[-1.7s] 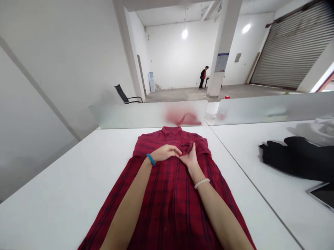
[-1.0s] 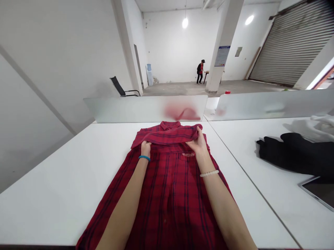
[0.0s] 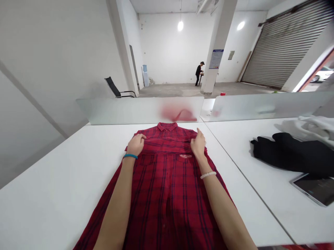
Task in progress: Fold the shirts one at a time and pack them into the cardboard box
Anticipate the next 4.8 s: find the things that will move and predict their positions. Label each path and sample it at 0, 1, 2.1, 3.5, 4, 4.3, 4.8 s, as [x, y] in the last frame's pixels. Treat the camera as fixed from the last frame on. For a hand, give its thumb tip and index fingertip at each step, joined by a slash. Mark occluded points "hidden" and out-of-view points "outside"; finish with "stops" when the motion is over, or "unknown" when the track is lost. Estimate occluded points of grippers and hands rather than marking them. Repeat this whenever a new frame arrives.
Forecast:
red plaid shirt: [164, 184] [161, 181] [161, 192] [159, 236] outside [159, 206] [164, 178]
left hand: [141, 140]/[145, 138] [147, 145]/[138, 140] outside unknown
right hand: [192, 139]/[195, 129] [188, 144]/[191, 138] [182, 182]/[179, 175] outside outside [236, 192]/[230, 198] [189, 159]/[189, 151]

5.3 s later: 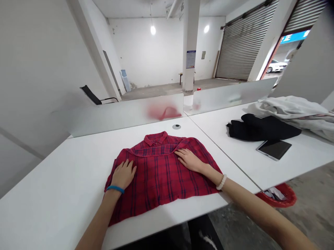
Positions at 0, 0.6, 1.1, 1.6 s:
left hand: [136, 166]/[135, 161] [136, 159]/[128, 154] [103, 202]/[105, 200] [138, 201]/[134, 187]
right hand: [178, 158]/[173, 153] [171, 148]/[170, 142] [167, 163]/[162, 155] [170, 191]/[169, 174]

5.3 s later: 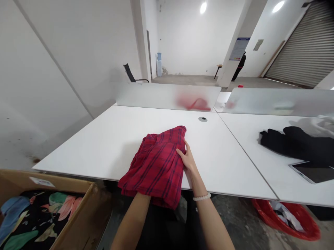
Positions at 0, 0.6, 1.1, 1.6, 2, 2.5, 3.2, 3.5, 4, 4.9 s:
red plaid shirt: [158, 165] [160, 166] [159, 163] [161, 165] [162, 165] [162, 167] [165, 172] [167, 175] [173, 176] outside
right hand: [177, 147]/[184, 138] [184, 160]/[191, 151] [174, 193]/[170, 191] [181, 192]/[172, 190] [176, 193]/[170, 188] [177, 194]/[172, 188] [178, 197]/[175, 188] [187, 197]/[184, 185] [197, 204]/[194, 187] [45, 212]/[44, 193]

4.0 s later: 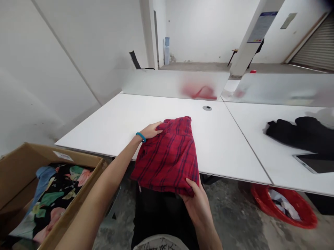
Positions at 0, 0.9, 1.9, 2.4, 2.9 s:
red plaid shirt: [170, 156] [22, 196] [65, 203] [56, 198] hidden
left hand: [163, 131]/[165, 128] outside [89, 197]/[79, 190] [59, 167]/[48, 153] [188, 138]/[193, 128]
right hand: [188, 179]/[188, 167] [65, 176]/[63, 163] [78, 200]/[71, 198] [154, 195]/[144, 200] [221, 211]/[213, 204]

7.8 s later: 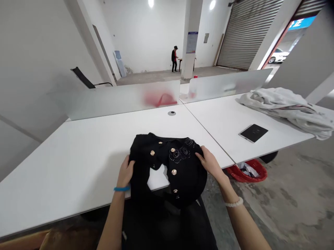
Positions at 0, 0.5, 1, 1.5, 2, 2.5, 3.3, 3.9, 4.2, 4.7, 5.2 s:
black jacket with gold buttons: [167, 165] [161, 172] [149, 185] [153, 168] [151, 148] [154, 150] [153, 155] [149, 156] [148, 157] [145, 160] [144, 165]

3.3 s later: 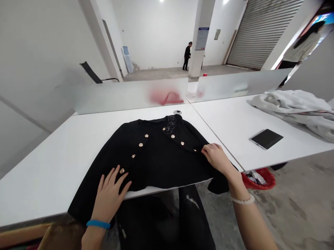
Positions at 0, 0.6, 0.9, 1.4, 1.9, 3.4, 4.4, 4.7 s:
black jacket with gold buttons: [157, 154] [152, 155] [152, 156] [148, 160] [147, 164] [155, 156] stops
left hand: [129, 181]/[128, 173] [125, 185]/[123, 178] [119, 191]/[122, 180] [144, 183]/[147, 182] [161, 182]/[160, 188] [134, 204]/[140, 190] [144, 203]/[148, 188] [140, 203]/[148, 200]
right hand: [203, 149]/[202, 152] [177, 178]/[174, 170] [186, 175]/[182, 172] [167, 143]/[163, 147] [165, 130]/[164, 128] [149, 129]/[152, 127] [150, 127]/[152, 126] [162, 124]/[161, 122]

